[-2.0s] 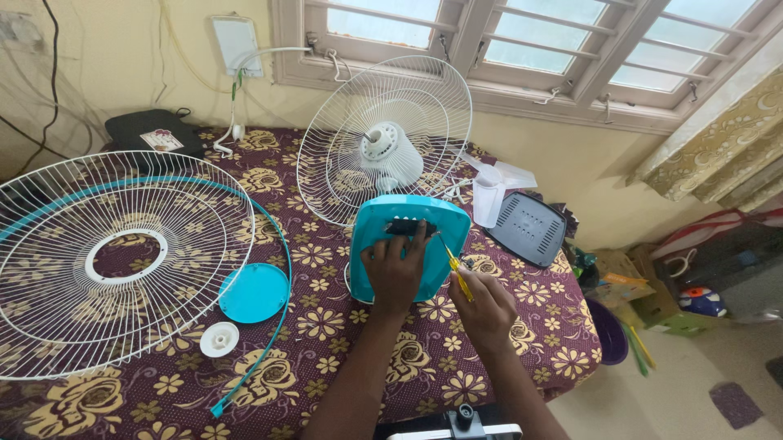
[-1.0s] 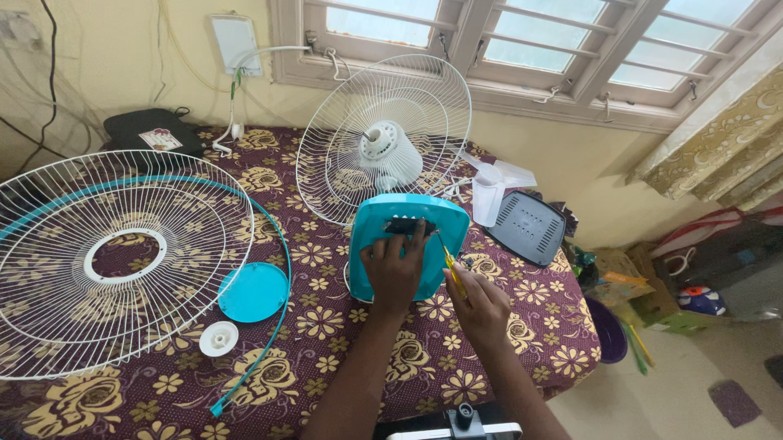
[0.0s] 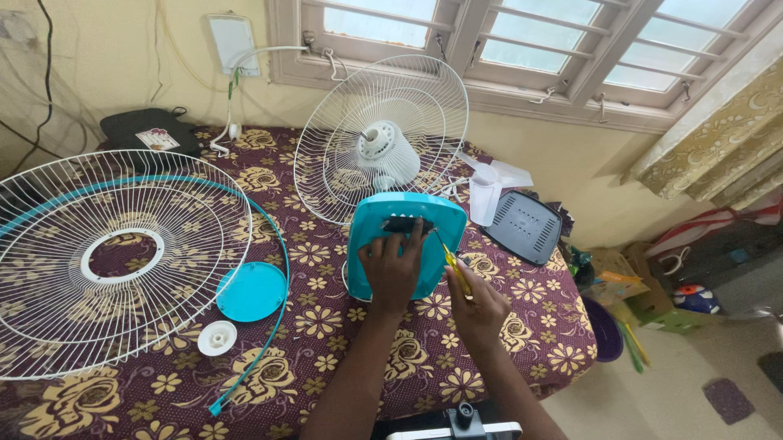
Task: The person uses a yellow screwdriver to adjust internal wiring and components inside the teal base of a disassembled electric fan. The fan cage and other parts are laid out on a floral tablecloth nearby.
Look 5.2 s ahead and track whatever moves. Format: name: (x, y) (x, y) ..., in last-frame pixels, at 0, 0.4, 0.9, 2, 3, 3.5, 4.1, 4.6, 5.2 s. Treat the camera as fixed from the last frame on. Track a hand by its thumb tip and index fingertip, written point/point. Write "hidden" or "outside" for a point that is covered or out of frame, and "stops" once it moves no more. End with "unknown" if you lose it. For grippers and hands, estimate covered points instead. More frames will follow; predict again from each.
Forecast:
yellow screwdriver: (453, 263) (455, 263) (463, 268) (447, 261) (451, 265) (461, 267) (454, 308) (453, 306) (455, 320)
left hand: (426, 240)/(419, 220) (424, 240)/(420, 221) (424, 240)/(419, 221) (425, 240)/(420, 220) (425, 239)/(419, 221) (426, 240)/(421, 221) (429, 242)/(417, 223) (445, 251)/(438, 228) (419, 313)/(406, 279)
right hand: (446, 271)/(455, 261) (448, 271)/(460, 260) (455, 272)/(467, 264) (444, 280)/(443, 265) (445, 272)/(452, 258) (459, 271)/(464, 262) (464, 298)/(452, 303) (444, 295)/(447, 300) (439, 297)/(440, 296)

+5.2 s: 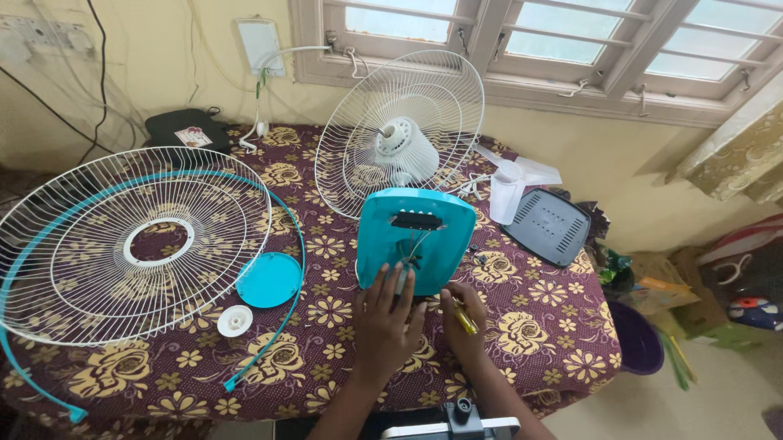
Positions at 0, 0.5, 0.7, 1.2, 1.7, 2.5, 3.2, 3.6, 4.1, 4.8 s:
yellow screwdriver: (461, 315) (456, 320) (436, 330) (379, 347) (325, 343) (335, 332) (339, 327) (340, 326) (336, 327) (382, 306)
left hand: (422, 305)/(409, 271) (329, 337)/(282, 339) (276, 339)/(262, 328) (277, 337)/(277, 309) (279, 334)/(279, 314) (305, 333)/(304, 319) (301, 330)/(293, 317) (302, 333)/(298, 317) (307, 332)/(299, 321) (298, 327)/(292, 318)
right hand: (445, 292)/(446, 291) (445, 294)/(433, 285) (410, 310)/(416, 314) (349, 348)/(346, 333) (318, 342)/(294, 330) (325, 332)/(309, 321) (323, 324)/(320, 318) (321, 326)/(320, 319) (323, 330)/(320, 323) (371, 287)/(357, 282)

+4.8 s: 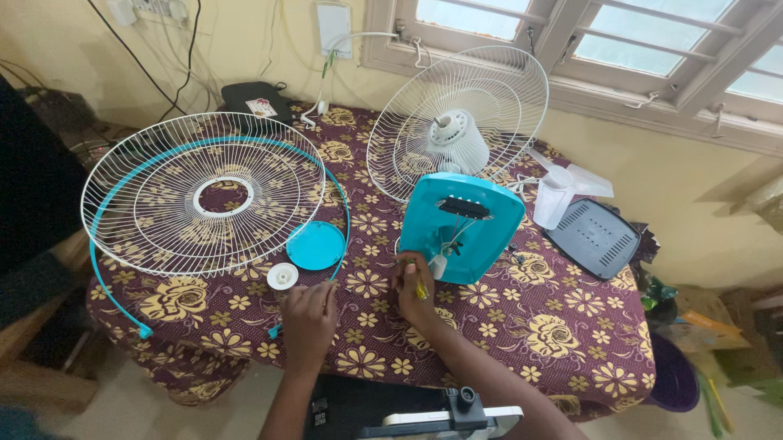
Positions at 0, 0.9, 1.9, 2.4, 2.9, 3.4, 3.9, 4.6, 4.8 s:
yellow screwdriver: (418, 286) (477, 326) (483, 328) stops
left hand: (337, 292)/(333, 283) (375, 287)/(370, 276) (445, 223)/(443, 216) (436, 226)/(434, 218) (439, 215)/(437, 206) stops
right hand: (411, 266)/(397, 260) (467, 310)/(444, 312) (476, 314)/(454, 306) (476, 310)/(454, 305) (473, 300)/(466, 300) stops

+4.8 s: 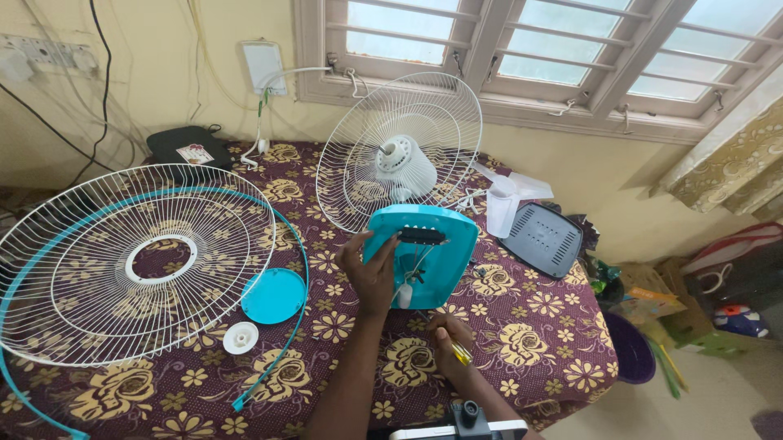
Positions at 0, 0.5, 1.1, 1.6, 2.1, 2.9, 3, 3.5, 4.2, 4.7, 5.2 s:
yellow screwdriver: (459, 352) (461, 352) (452, 313) (426, 273) (415, 271) (414, 270) (414, 269) (411, 267) (409, 269) stops
right hand: (441, 327)/(432, 330) (444, 327)/(439, 326) (436, 308)/(436, 296) (421, 277)/(432, 274) (409, 280)/(423, 278) (408, 279)/(420, 276) (408, 278)/(418, 275) (410, 287)/(412, 270) (404, 292)/(411, 281) (402, 295)/(411, 274) (401, 303)/(398, 292)

